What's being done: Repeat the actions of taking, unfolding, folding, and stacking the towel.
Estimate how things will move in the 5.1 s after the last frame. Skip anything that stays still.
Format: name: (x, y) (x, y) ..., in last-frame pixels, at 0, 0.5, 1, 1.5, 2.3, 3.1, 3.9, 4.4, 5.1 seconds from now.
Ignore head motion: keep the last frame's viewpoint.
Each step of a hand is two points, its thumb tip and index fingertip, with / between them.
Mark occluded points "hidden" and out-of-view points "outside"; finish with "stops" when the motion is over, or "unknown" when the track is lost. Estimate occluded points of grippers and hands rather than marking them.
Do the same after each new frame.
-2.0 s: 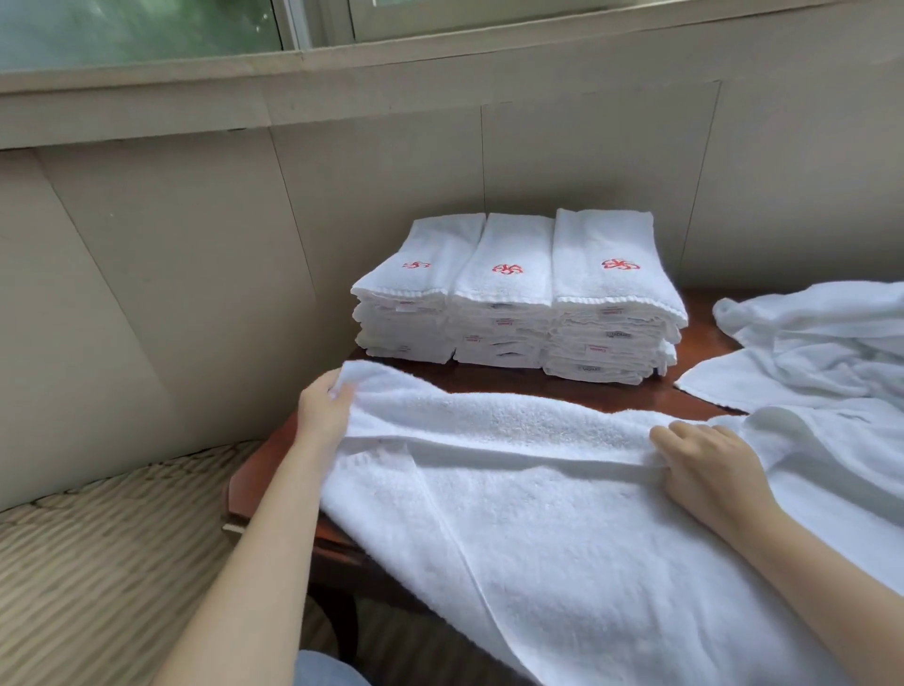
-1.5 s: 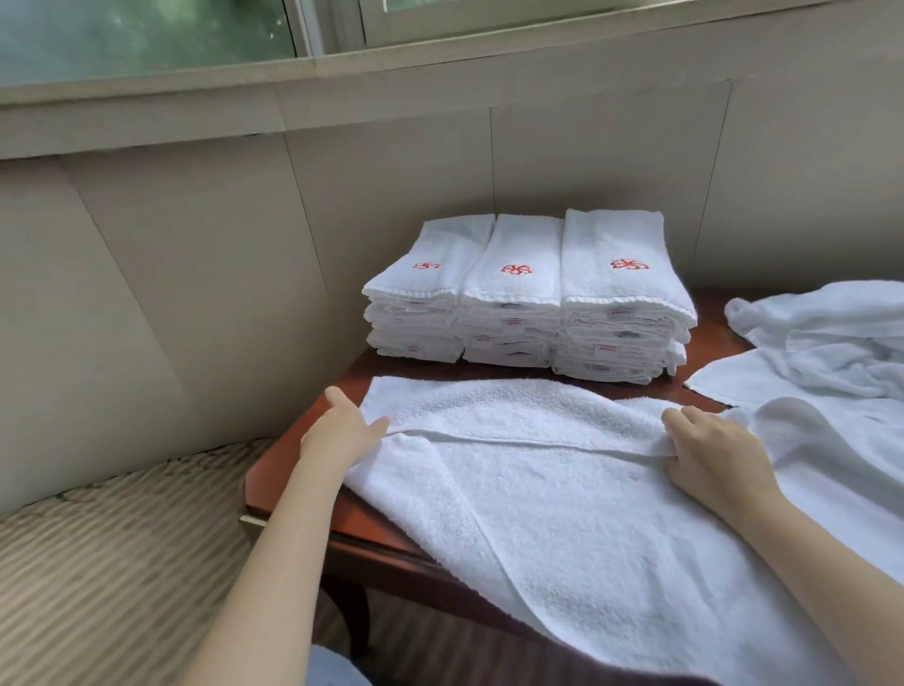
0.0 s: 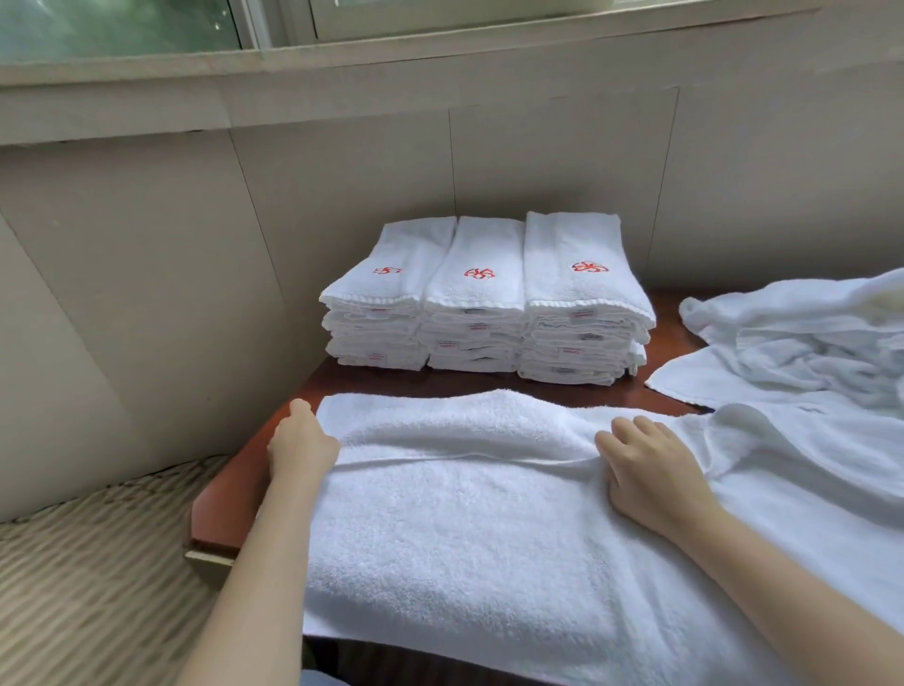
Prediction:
white towel with red flower logo: (565, 523) (577, 536) (609, 539) (630, 525) (632, 530) (644, 534) (603, 530) (585, 528) (600, 528)
left hand: (312, 441)/(301, 412) (317, 438)/(315, 418) (530, 417)/(506, 399) (527, 416)/(504, 393) (537, 416)/(519, 392) (643, 478)/(617, 489) (446, 414)/(420, 384) (320, 441)/(287, 423) (283, 485)/(321, 467)
right hand: (631, 460)/(624, 467) (699, 466)/(680, 449) (832, 479)/(829, 448) outside outside (756, 480)/(757, 494) (687, 436)/(706, 410) (577, 451)/(575, 425) (508, 658)/(447, 575)

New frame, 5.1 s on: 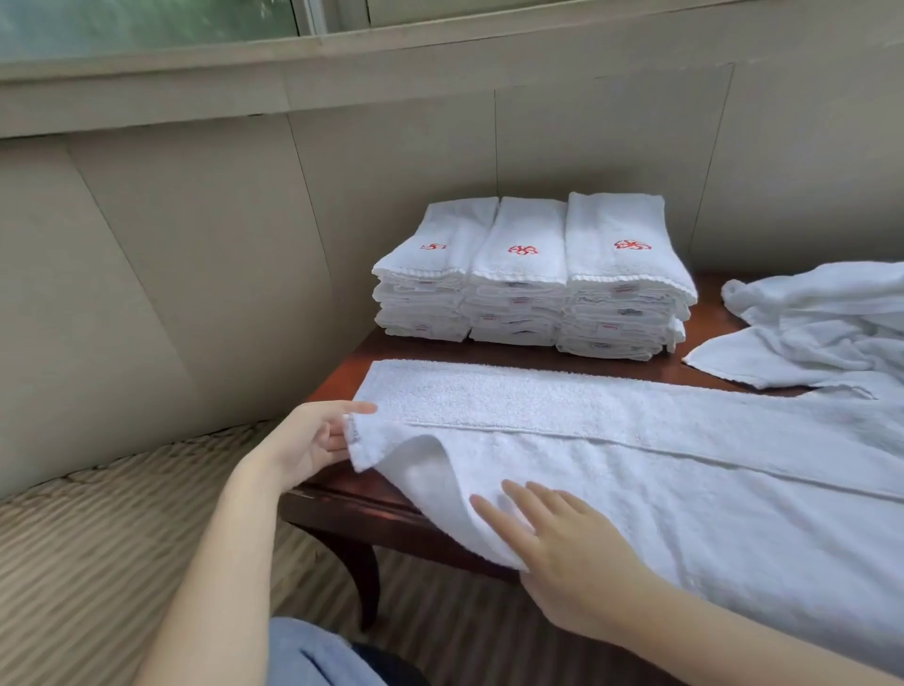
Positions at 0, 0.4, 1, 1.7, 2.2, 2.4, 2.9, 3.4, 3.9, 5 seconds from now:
white towel with red flower logo: (636, 481) (634, 450) (623, 441) (631, 444) (644, 436) stops
left hand: (346, 431)/(379, 418) (361, 390)/(341, 406) (358, 386)/(344, 393) (555, 401)/(565, 409) (551, 372)/(556, 387) (549, 367)/(554, 377) (514, 390)/(526, 386) (502, 381)/(502, 372) (507, 381)/(508, 374) (522, 357)/(522, 357)
right hand: (546, 587)/(492, 514) (587, 404)/(584, 404) (578, 411)/(603, 412) outside/(878, 493) outside outside outside outside outside outside

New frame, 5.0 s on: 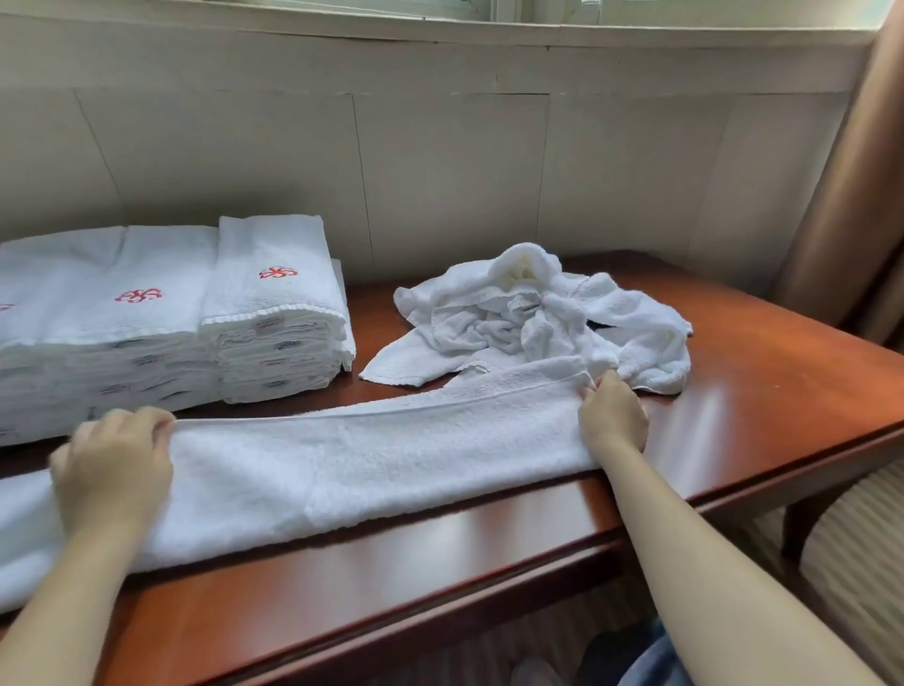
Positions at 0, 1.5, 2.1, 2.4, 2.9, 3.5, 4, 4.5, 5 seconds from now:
white towel with red flower logo: (311, 474) (286, 472) (330, 470) (380, 454) (387, 453) (450, 448) (358, 465) (346, 473) (327, 533)
left hand: (151, 434)/(155, 434) outside outside (299, 416)/(312, 404) (229, 401)/(246, 395) (345, 446)/(336, 443) (238, 458)/(193, 470) (221, 504)/(213, 497) (195, 458)/(128, 466)
right hand: (593, 384)/(603, 389) (265, 418)/(269, 423) (253, 445)/(272, 456) (327, 348)/(287, 398) (456, 398)/(447, 395) (584, 400)/(584, 409) (501, 421)/(496, 421) (437, 409)/(436, 395) (364, 473)/(383, 461)

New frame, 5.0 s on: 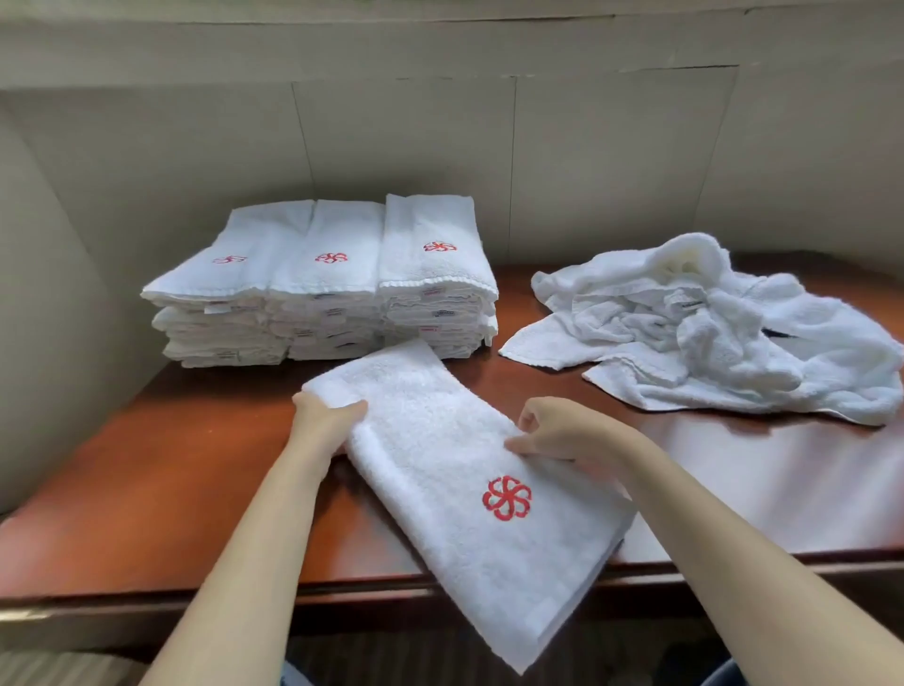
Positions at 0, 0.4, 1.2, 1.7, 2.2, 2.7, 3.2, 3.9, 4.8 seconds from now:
white towel with red flower logo: (466, 488) (457, 506) (285, 294) (209, 195) (263, 289) (272, 282) (275, 281) (267, 273) (272, 262)
left hand: (366, 399)/(314, 396) (371, 393)/(367, 389) (138, 138)/(110, 113) (119, 7)/outside (225, 225)/(220, 235) (213, 227)/(203, 242) (222, 232)/(207, 259) (170, 255)/(157, 280) (160, 293)/(177, 244)
right hand: (507, 441)/(523, 434) (475, 406)/(489, 420) (301, 170)/(315, 135) (244, 62)/(245, 65) (308, 215)/(302, 199) (289, 221)/(297, 230) (304, 226)/(301, 229) (268, 246)/(293, 232) (248, 290)/(259, 262)

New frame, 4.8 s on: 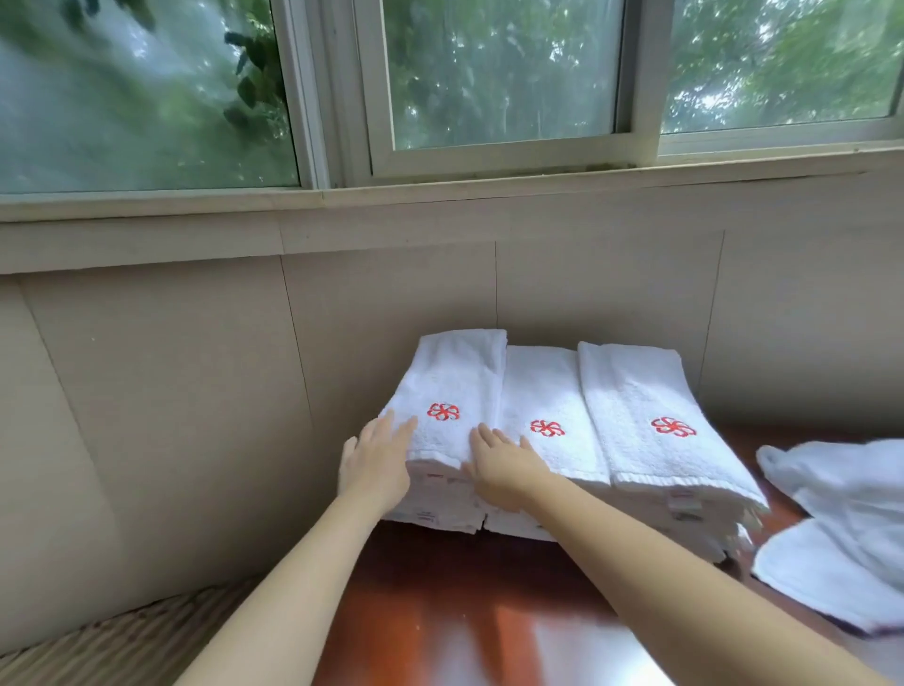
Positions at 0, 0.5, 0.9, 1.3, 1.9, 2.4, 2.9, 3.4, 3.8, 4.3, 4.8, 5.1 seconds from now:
white towel with purple flower logo: hidden hidden outside outside outside outside outside outside outside outside (740, 663) outside
left hand: (389, 455)/(408, 404) (571, 499)/(586, 502) (897, 613)/outside outside outside outside outside/(558, 651) outside outside/(657, 659) (593, 665)/(563, 672) (400, 510)/(420, 468) (268, 476)/(286, 460)
right hand: (469, 460)/(474, 425) (715, 506)/(693, 465) outside outside outside outside outside outside outside outside outside outside

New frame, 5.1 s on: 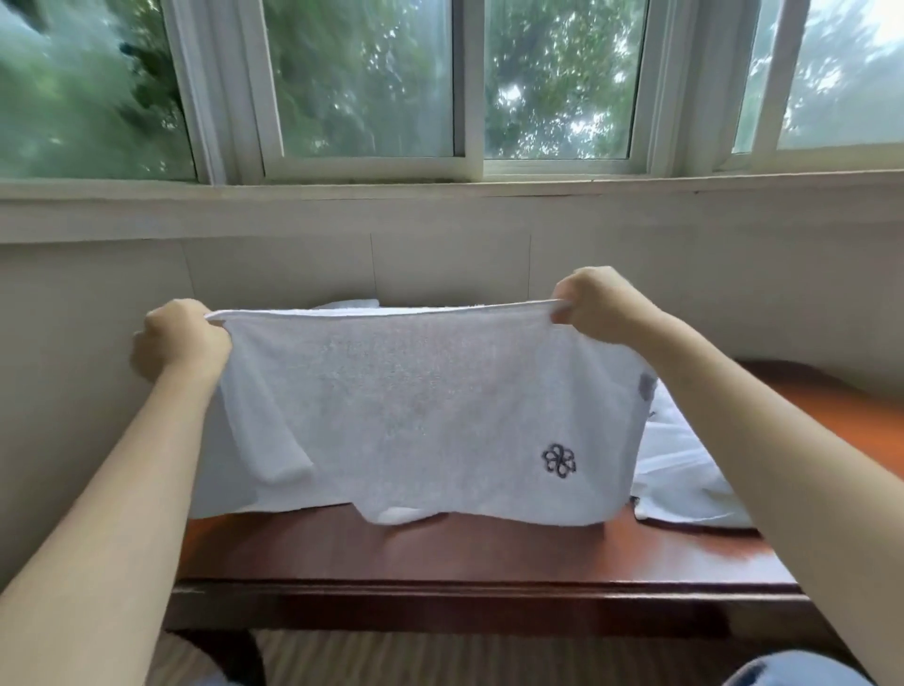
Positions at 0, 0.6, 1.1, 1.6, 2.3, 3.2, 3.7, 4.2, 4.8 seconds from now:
white towel with purple flower logo: (417, 410) (405, 349) (431, 454) (410, 523) (419, 525) (420, 548) (432, 535) (430, 541) (450, 531)
heap of crumpled white towels: (685, 474) (685, 474) (685, 474) (685, 474) (685, 474) (685, 474) (685, 474) (656, 422) (673, 417)
left hand: (197, 333)/(206, 332) (170, 226)/(174, 178) (333, 383)/(322, 349) (384, 461)/(381, 453) (448, 459)/(436, 408) (408, 487)/(399, 497) (385, 457)/(391, 450) (390, 459)/(389, 448) (427, 461)/(424, 446)
right hand: (560, 312)/(572, 323) (668, 82)/(650, 89) (547, 345)/(550, 347) (538, 445)/(535, 436) (576, 418)/(564, 422) (586, 518)/(597, 537) (617, 456)/(603, 447) (619, 461)/(618, 438) (619, 443)/(616, 448)

